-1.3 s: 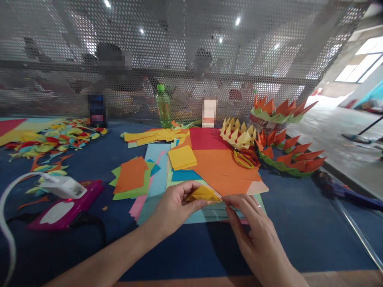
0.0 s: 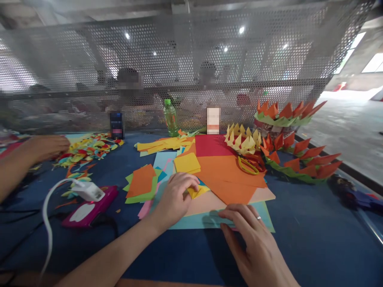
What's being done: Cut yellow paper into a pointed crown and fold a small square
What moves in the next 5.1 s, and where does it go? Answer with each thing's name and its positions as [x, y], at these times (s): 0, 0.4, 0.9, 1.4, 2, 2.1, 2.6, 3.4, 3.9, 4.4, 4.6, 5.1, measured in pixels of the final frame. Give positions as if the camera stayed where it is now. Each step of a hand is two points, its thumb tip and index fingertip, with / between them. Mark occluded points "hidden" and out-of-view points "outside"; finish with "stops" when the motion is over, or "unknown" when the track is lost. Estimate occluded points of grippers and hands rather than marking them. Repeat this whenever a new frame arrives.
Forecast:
folded yellow paper triangle: [197, 191] [198, 189] [195, 182] [199, 174] [207, 173] [209, 173] [208, 177] stops
left hand: [183, 194]/[196, 192] [191, 192]/[199, 188] [195, 186]/[195, 178] [201, 176]/[200, 172] [207, 174]/[208, 160] [208, 175]/[213, 168] [204, 187]/[215, 181] [227, 204]/[219, 178] [228, 202]/[224, 179] [206, 171]/[203, 166] [193, 171]/[189, 161] [188, 168]/[189, 163]
right hand: [227, 225]/[219, 217] [228, 228]/[219, 220] [228, 230]/[219, 223] [227, 229]/[218, 223] [228, 229]/[218, 226] [228, 230]/[218, 225] [225, 233]/[217, 227] [222, 235]/[216, 227] [224, 237]/[215, 228] [229, 234]/[221, 232] stops

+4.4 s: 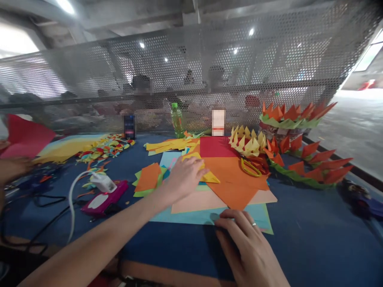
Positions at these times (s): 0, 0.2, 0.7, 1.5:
left hand: [207, 170]/[205, 166] [195, 170]/[193, 161] [191, 168]/[192, 163] [188, 166]/[189, 170]

